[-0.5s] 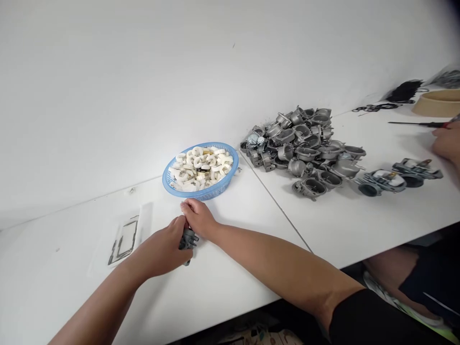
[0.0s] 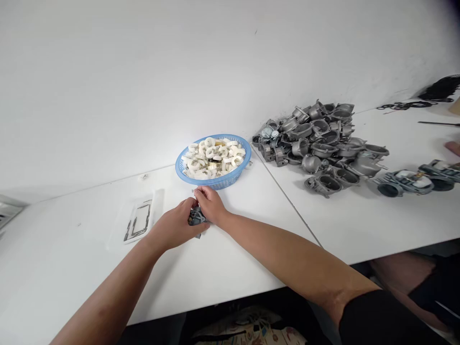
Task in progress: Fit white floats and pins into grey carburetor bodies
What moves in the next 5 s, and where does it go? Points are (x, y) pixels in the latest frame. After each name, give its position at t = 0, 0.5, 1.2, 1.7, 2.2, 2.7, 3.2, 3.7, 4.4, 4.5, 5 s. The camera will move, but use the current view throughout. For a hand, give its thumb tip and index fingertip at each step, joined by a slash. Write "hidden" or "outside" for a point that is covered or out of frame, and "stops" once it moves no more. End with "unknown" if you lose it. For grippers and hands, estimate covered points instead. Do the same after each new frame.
grey carburetor body: (196, 218) (187, 221) (185, 226) (185, 226) (185, 226) (185, 226) (187, 225) stops
white plastic float: hidden hidden hidden hidden hidden hidden hidden (232, 143) (180, 202) stops
thin metal pin: (194, 191) (192, 193) (182, 199) (180, 210) (176, 213) hidden hidden hidden hidden hidden hidden
left hand: (204, 224)/(197, 211) (195, 218)/(187, 205) (175, 209)/(174, 196) (179, 212)/(180, 211) (160, 203)/(159, 206) (160, 209)/(164, 210) (184, 240)/(176, 226) (187, 236)/(187, 216) (178, 232)/(182, 212) (182, 235)/(184, 216) (180, 229)/(186, 216)
right hand: (194, 190)/(195, 197) (194, 190)/(195, 197) (182, 203)/(182, 201) (181, 210)/(182, 212) (177, 211)/(180, 212) (207, 161)/(207, 159) (238, 162)/(232, 155) (232, 144)/(234, 145) (181, 200)/(180, 203) (183, 202)/(183, 206) (180, 203)/(179, 197)

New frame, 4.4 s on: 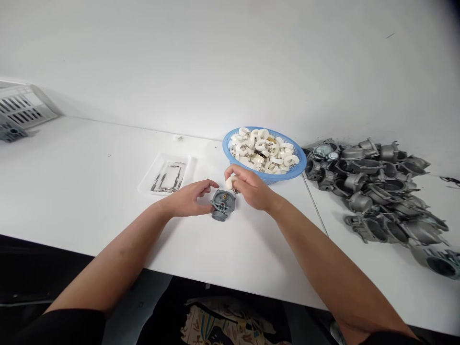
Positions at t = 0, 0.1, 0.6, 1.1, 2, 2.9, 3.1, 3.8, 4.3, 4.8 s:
white plastic float: (230, 182) (228, 184) (226, 181) (222, 189) (223, 197) (223, 196) (224, 194) (224, 195) (224, 196) (221, 192)
left hand: (213, 209)/(218, 190) (217, 213)/(219, 195) (214, 206)/(220, 196) (213, 204)/(216, 199) (216, 207)/(213, 198) (217, 207)/(215, 196) (216, 206)/(214, 195) (216, 205)/(214, 193) (217, 206)/(221, 192) (222, 204)/(220, 188)
right hand: (232, 180)/(230, 183) (230, 183)/(229, 187) (225, 182)/(224, 176) (222, 190)/(226, 187) (217, 190)/(221, 192) (230, 206)/(222, 196) (230, 203)/(225, 190) (232, 202)/(230, 188) (229, 208)/(224, 192) (229, 205)/(227, 197)

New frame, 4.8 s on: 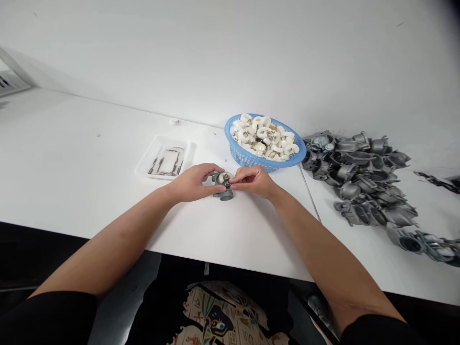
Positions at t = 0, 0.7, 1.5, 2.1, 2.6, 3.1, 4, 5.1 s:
grey carburetor body: (224, 186) (222, 179) (223, 177) (227, 180) (226, 180) (227, 178) (231, 177) (225, 180)
thin metal pin: (229, 182) (231, 170) hidden hidden hidden hidden (231, 184) (240, 171)
right hand: (232, 190)/(230, 182) (229, 181)/(230, 171) (224, 183)/(224, 167) (225, 193)/(228, 173) (227, 188)/(227, 173) (227, 190)/(233, 168) (242, 188)/(235, 187) (244, 174)/(246, 179)

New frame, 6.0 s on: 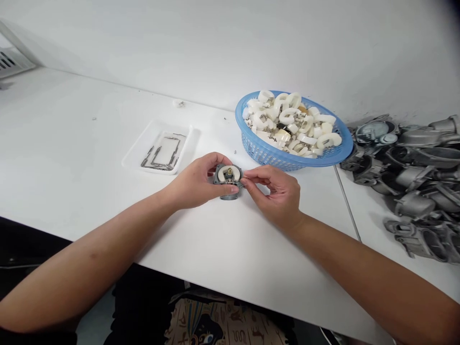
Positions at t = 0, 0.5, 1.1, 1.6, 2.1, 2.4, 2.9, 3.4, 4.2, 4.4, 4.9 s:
right hand: (245, 182)/(243, 179) (246, 179)/(242, 178) (247, 181)/(246, 181) (246, 178)/(246, 177) (243, 181)/(247, 181) (245, 183)/(249, 179) (245, 183)/(252, 176) (244, 182)/(255, 173) (244, 184)/(253, 174) (243, 185)/(248, 181) (244, 187)/(249, 181)

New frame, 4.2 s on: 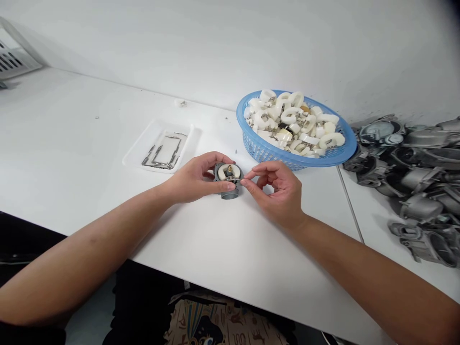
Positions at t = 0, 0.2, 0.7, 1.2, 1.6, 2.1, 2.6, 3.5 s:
right hand: (244, 183)/(253, 174) (243, 184)/(249, 181) (244, 186)/(249, 180) (241, 185)/(245, 185) (246, 182)/(247, 192) (243, 182)/(244, 189) (237, 190)/(244, 182) (225, 206)/(239, 162)

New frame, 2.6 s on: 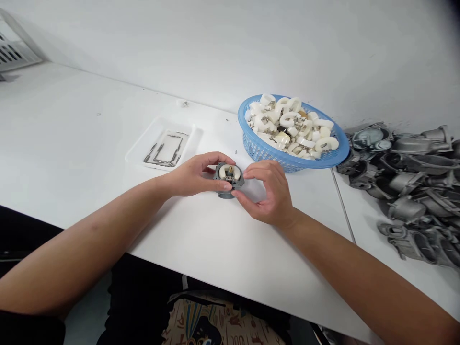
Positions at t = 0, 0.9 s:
right hand: (237, 188)/(245, 180) (225, 204)/(239, 162)

